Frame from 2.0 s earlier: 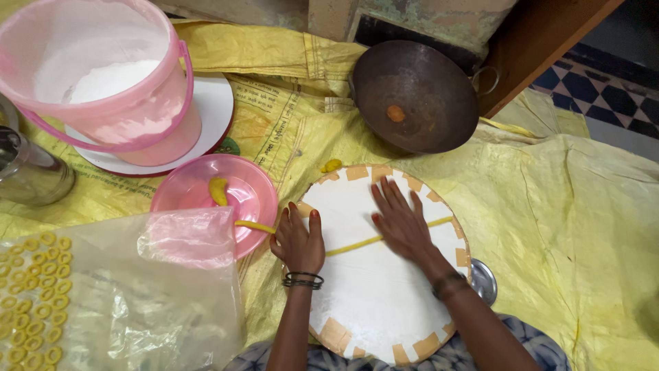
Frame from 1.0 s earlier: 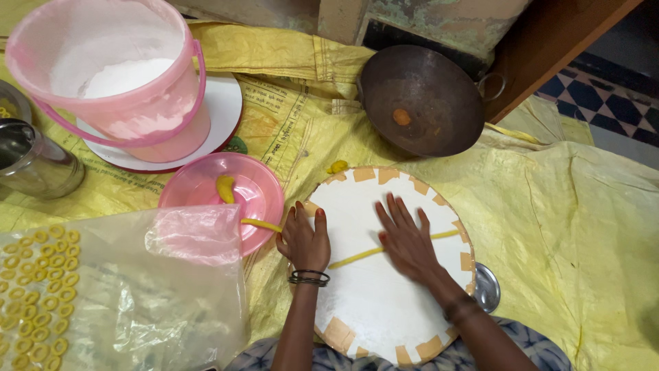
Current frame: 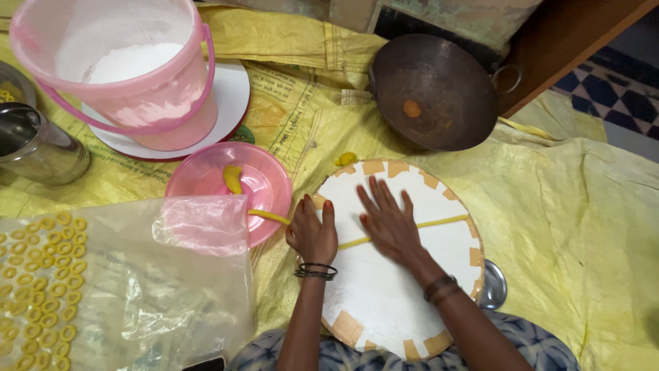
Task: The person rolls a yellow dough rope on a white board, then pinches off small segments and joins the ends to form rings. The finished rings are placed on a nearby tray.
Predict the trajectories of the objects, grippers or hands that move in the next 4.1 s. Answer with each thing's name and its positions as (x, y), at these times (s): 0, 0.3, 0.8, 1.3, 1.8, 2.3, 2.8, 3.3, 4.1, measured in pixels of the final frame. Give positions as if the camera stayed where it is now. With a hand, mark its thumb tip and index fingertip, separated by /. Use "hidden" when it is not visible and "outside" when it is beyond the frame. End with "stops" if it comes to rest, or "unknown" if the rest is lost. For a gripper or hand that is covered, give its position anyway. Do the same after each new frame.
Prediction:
long yellow dough rope: (399, 229) (407, 251) (395, 216) (404, 253) (392, 219) (401, 252) (388, 216) (397, 249) (394, 256)
left hand: (329, 205)/(305, 196) (327, 205)/(306, 196) (327, 204)/(306, 195) (320, 202)/(308, 197) (319, 200)/(308, 195) (295, 197)/(302, 193) (295, 196)/(300, 192) (295, 195)/(304, 189) (288, 194)/(299, 190)
right hand: (360, 215)/(360, 185) (375, 250)/(375, 219) (352, 181)/(356, 156) (368, 248)/(369, 217) (341, 182)/(347, 155) (346, 256)/(345, 223) (328, 181)/(339, 154) (336, 245)/(337, 211) (317, 266)/(315, 233)

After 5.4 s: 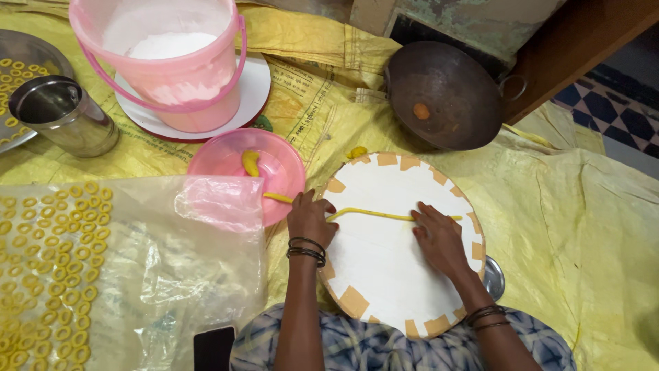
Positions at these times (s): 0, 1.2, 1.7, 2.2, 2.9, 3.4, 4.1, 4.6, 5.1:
long yellow dough rope: (391, 216) (407, 218) (408, 237) (405, 229) (400, 215) (403, 235) (408, 232) (405, 211) (410, 245)
left hand: (335, 227)/(331, 210) (314, 185)/(312, 185) (316, 181)/(316, 183) (313, 181)/(325, 188) (311, 181)/(319, 181) stops
right hand: (415, 230)/(413, 215) (333, 179)/(337, 154) (329, 227)/(330, 196) (324, 214)/(323, 185) (320, 187)/(319, 158) (326, 231)/(322, 202) (362, 219)/(362, 192) (358, 174)/(363, 151) (365, 245)/(363, 214)

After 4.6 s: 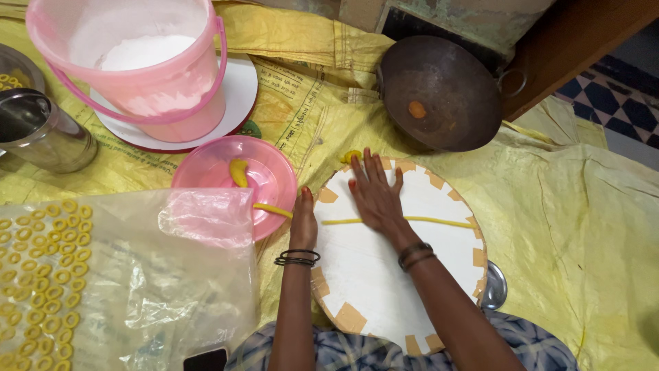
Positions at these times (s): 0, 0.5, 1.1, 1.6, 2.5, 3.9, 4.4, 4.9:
long yellow dough rope: (399, 218) (405, 255) (397, 216) (400, 254) (393, 249) (399, 227) (400, 236) (400, 237)
right hand: (350, 181)/(354, 155) (358, 256)/(356, 223) (335, 175)/(339, 149) (335, 257)/(334, 223) (316, 256)/(311, 226) (364, 200)/(365, 175) (394, 210)/(396, 183) (392, 214)/(393, 186)

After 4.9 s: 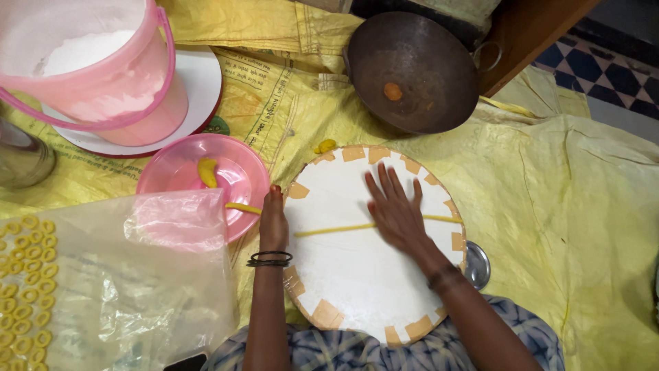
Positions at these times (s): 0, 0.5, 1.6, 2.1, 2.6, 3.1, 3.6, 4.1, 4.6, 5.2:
long yellow dough rope: (378, 225) (376, 231) (379, 239) (375, 207) (372, 231) (369, 213) (367, 230) (367, 228) (365, 228) (370, 225)
left hand: (273, 190)/(277, 187) (270, 191)/(277, 188) (275, 191)/(281, 187) (274, 190)/(281, 187) (274, 188)/(290, 196) (273, 189)/(284, 186) (270, 193)/(280, 188) (269, 192)/(280, 187) (258, 190)/(274, 187) (257, 191)/(278, 185)
right hand: (368, 202)/(367, 173) (368, 216)/(367, 186) (354, 239)/(354, 207) (342, 172)/(345, 145) (317, 228)/(317, 195) (310, 188)/(315, 159) (288, 226)/(287, 192) (286, 215)/(285, 184) (276, 227)/(267, 196) (271, 211)/(269, 181)

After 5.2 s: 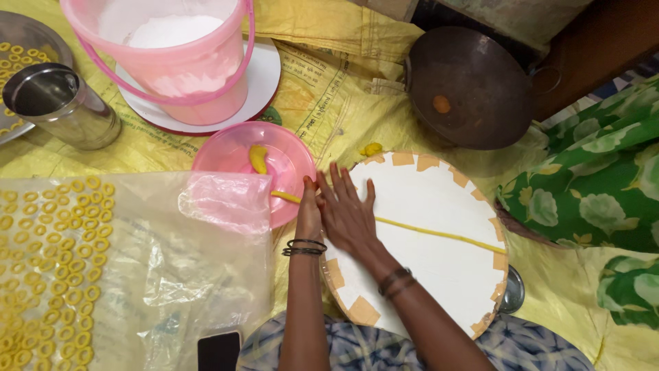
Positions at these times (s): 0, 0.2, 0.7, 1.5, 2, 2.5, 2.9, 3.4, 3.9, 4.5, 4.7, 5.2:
long yellow dough rope: (416, 229) (415, 217) (414, 241) (414, 219) (418, 244) (419, 217) (421, 219) (391, 222) (390, 212) (395, 219) (394, 215) (400, 247)
left hand: (305, 180)/(322, 178) (306, 182)/(314, 181) (310, 180)/(319, 179) (351, 210)/(343, 194) (350, 215)/(342, 201) (353, 223)/(351, 198) (352, 211)/(349, 205) (327, 215)/(321, 208) (331, 217)/(323, 210) (335, 237)/(321, 221) (335, 240)/(318, 219) (344, 242)/(322, 201)
right hand: (321, 200)/(321, 172) (327, 170)/(328, 147) (336, 237)/(337, 205) (387, 169)/(385, 150) (378, 237)/(382, 205) (386, 174)/(388, 151) (417, 226)/(417, 213) (394, 208)/(397, 185) (381, 183)/(388, 156) (386, 204)/(390, 177) (399, 179)/(400, 153) (410, 243)/(413, 212)

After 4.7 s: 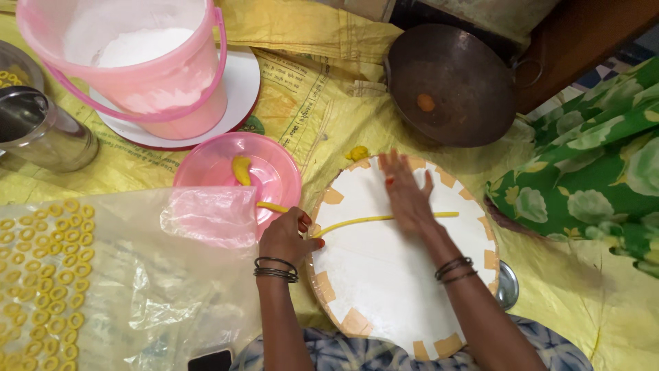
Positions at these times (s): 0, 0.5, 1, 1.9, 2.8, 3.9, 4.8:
long yellow dough rope: (381, 217) (388, 249) (384, 218) (360, 230) (369, 242) (366, 230) (372, 239)
left hand: (322, 246)/(304, 226) (332, 248)/(308, 207) (333, 250)/(303, 198) (290, 227)/(291, 222) (334, 227)/(301, 189) (319, 244)/(301, 237) (322, 250)/(316, 242)
right hand: (383, 180)/(383, 154) (398, 244)/(400, 213) (390, 177)/(392, 152) (386, 219)/(380, 210) (378, 208)/(378, 177) (383, 193)/(383, 167) (399, 193)/(401, 163)

